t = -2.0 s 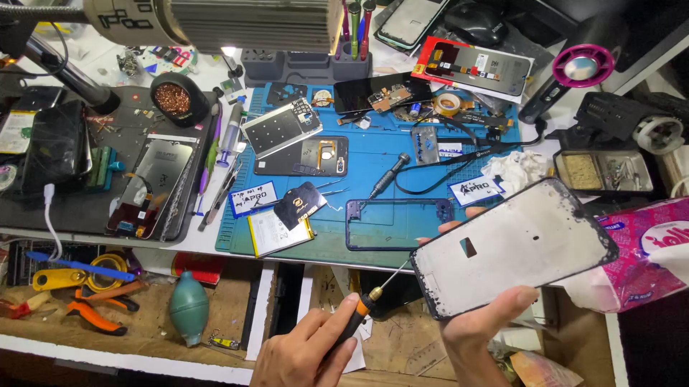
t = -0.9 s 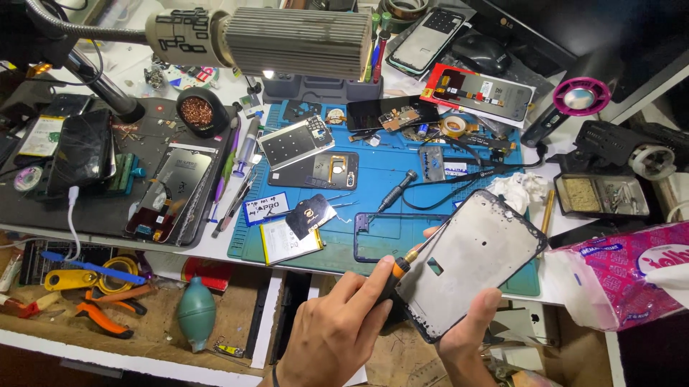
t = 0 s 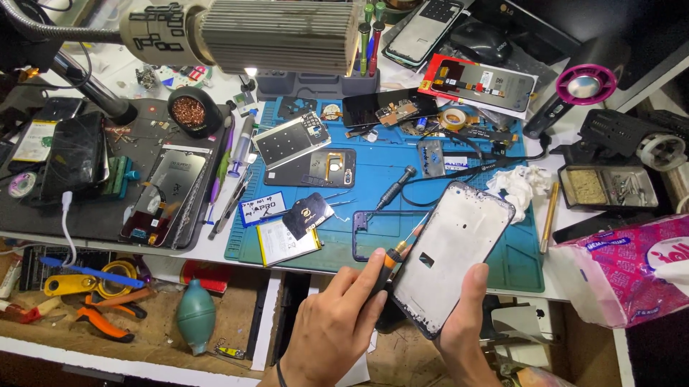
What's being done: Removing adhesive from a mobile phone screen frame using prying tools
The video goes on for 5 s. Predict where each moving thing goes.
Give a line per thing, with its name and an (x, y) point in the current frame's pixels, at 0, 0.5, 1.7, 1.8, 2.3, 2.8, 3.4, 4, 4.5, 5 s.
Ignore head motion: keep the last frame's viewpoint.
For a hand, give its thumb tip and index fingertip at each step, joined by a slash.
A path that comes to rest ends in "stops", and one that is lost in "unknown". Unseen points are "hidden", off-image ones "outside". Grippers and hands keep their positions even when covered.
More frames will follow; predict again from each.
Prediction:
black-rimmed silver phone screen frame: (452, 259) (450, 262) (425, 278) (424, 279) (423, 286) (421, 291) stops
orange and black adhesive removal tool: (392, 257) (394, 257) (330, 241) (327, 241) (307, 243) stops
left hand: (381, 296)/(379, 251) (389, 290)/(385, 244) (316, 265)/(325, 229) (311, 260)/(323, 227) (275, 249)/(306, 230) (269, 246)/(302, 228) (266, 242)/(306, 228) (260, 242)/(306, 230) (261, 245)/(307, 232) (267, 250)/(306, 233)
right hand: (484, 266)/(422, 231) (483, 274)/(407, 235) (467, 262)/(392, 244) (466, 262)/(390, 246) (463, 260)/(384, 255) (458, 265)/(380, 263) (454, 264)/(379, 265) (447, 258)/(373, 266) stops

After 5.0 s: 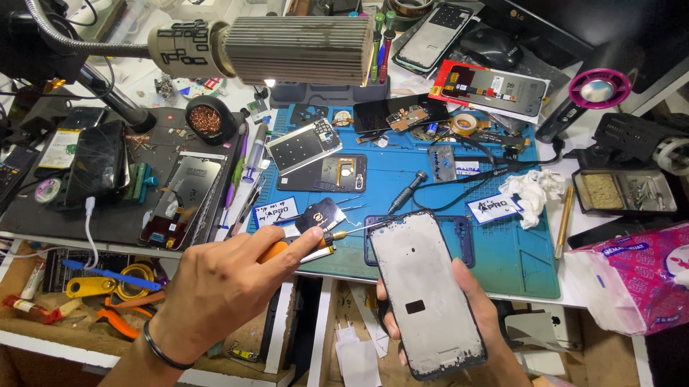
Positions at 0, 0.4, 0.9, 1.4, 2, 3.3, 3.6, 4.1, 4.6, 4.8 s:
black-rimmed silver phone screen frame: (426, 293) (425, 294) (426, 294) (426, 295) (425, 294) (424, 297) (424, 297) (424, 297) (421, 304) (416, 304)
orange and black adhesive removal tool: (317, 242) (317, 242) (316, 242) (318, 243) (314, 241) (316, 248) (313, 248) (315, 244) (307, 266) (307, 265)
left hand: (280, 250)/(318, 234) (282, 249)/(318, 232) (286, 251)/(316, 232) (284, 251)/(318, 233) (285, 252)/(313, 231) (283, 254)/(316, 237) (282, 254)/(313, 238) (286, 253)/(316, 232) (292, 280)/(305, 251) (290, 277)/(305, 253)
right hand: (458, 261)/(382, 266) (458, 260)/(383, 268) (458, 261)/(383, 268) (457, 261)/(382, 268) (456, 262)/(381, 270) (456, 264)/(380, 268) (455, 264)/(381, 268) (456, 264)/(381, 269) (446, 269)/(377, 280) (444, 273)/(380, 283)

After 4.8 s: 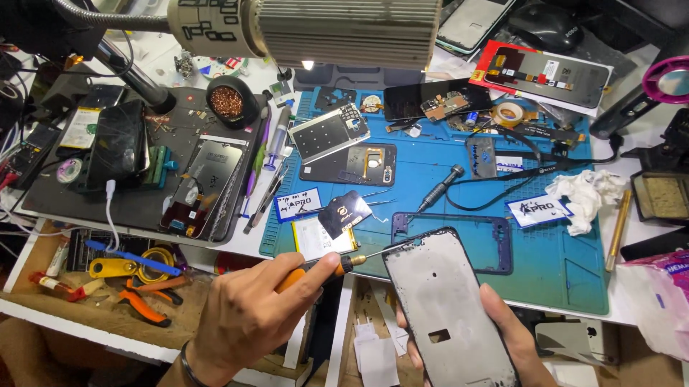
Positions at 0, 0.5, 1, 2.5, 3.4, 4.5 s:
black-rimmed silver phone screen frame: (449, 314) (446, 313) (445, 316) (436, 362) (505, 261) (527, 340)
orange and black adhesive removal tool: (335, 268) (326, 260) (327, 271) outside (463, 273) (366, 313)
left hand: (316, 280)/(333, 255) (309, 276)/(324, 250) (306, 281)/(323, 257) (398, 336)/(379, 343) (491, 359)/(474, 263) (352, 352)/(359, 297)
right hand: (484, 283)/(408, 287) (482, 282)/(408, 284) (482, 285)/(407, 288) (441, 288)/(384, 332) (469, 308)/(448, 238) (446, 348)/(480, 270)

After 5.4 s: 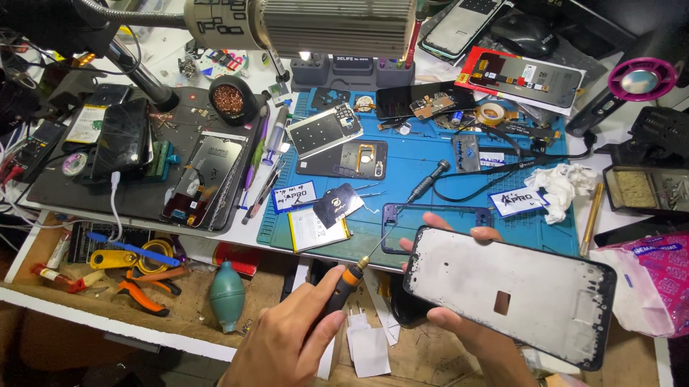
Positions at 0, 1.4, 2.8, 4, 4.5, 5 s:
black-rimmed silver phone screen frame: (509, 296) hidden (507, 307) (505, 293) (509, 287) (507, 273)
orange and black adhesive removal tool: (348, 279) (354, 289) (366, 290) (335, 283) (334, 285) (339, 287)
left hand: (338, 316)/(340, 266) (343, 323)/(346, 272) (353, 323)/(358, 276) (315, 309)/(330, 268) (313, 309)/(328, 270) (319, 307)/(333, 271)

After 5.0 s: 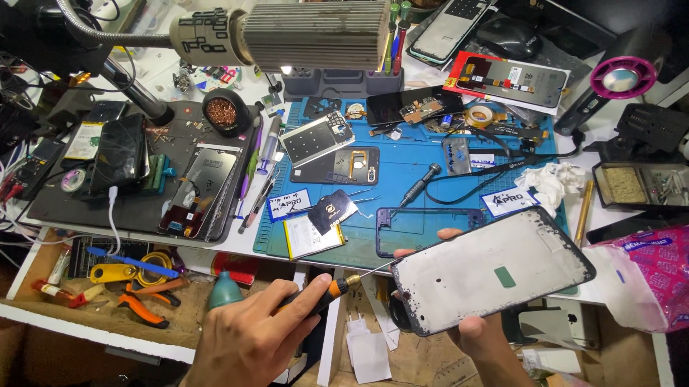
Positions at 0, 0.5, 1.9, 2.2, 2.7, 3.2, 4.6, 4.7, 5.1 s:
orange and black adhesive removal tool: (332, 290) (331, 299) (333, 280) (337, 291) (327, 284) (335, 294) (354, 295) (356, 294) (347, 295)
left hand: (313, 311)/(325, 275) (313, 319)/(324, 285) (321, 302)/(327, 269) (321, 312)/(330, 277) (309, 306)/(318, 270) (316, 310)/(328, 280) (342, 314)/(345, 279) (345, 315)/(348, 278) (336, 319)/(336, 284)
right hand: (474, 325)/(442, 237) (485, 315)/(439, 234) (478, 319)/(447, 235) (468, 326)/(454, 237) (487, 316)/(446, 234) (483, 322)/(441, 234) (454, 327)/(431, 242) (456, 327)/(430, 242) (498, 301)/(440, 228)

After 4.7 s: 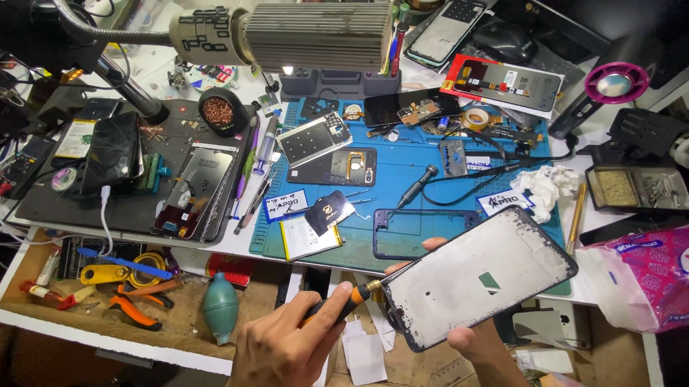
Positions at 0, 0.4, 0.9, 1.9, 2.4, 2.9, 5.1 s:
black-rimmed silver phone screen frame: (479, 278) (492, 265) (482, 264) (478, 271) (474, 272) (488, 264) (449, 284)
orange and black adhesive removal tool: (353, 297) (344, 298) (350, 321) (368, 284) (382, 254) (359, 262) (375, 280)
left hand: (342, 318)/(346, 281) (334, 323)/(334, 288) (337, 334)/(343, 307) (358, 303)/(361, 270) (372, 277)/(374, 242) (352, 296)/(351, 248) (362, 306)/(362, 262)
right hand: (455, 331)/(428, 245) (497, 305)/(438, 232) (498, 296)/(426, 240) (495, 312)/(423, 229) (488, 316)/(423, 232) (494, 312)/(434, 231) outside/(405, 313)

